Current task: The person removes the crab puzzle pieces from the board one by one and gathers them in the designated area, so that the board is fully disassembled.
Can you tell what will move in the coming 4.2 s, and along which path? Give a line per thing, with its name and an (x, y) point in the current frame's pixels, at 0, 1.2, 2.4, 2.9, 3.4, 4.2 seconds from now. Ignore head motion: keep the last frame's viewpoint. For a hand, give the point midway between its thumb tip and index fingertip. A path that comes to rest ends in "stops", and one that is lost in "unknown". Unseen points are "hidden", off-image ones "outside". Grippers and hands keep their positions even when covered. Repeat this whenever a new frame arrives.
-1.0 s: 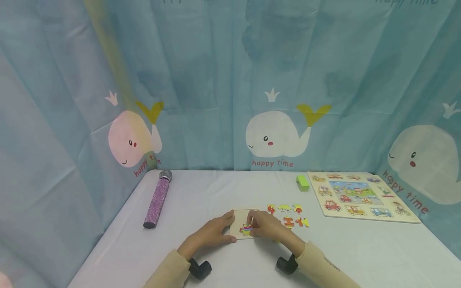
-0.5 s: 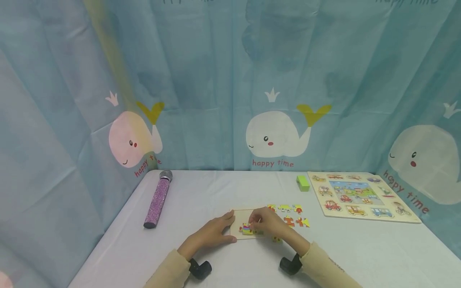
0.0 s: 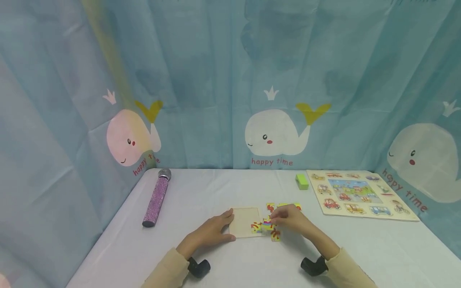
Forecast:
purple and green crab puzzle piece: (267, 225) (292, 235) hidden hidden hidden (290, 234)
red and yellow striped crab puzzle piece: (256, 228) (256, 228) (256, 228) (256, 227) (256, 227) (302, 230)
right hand: (267, 223) (286, 230) (251, 228) (252, 226) (255, 225) (299, 229)

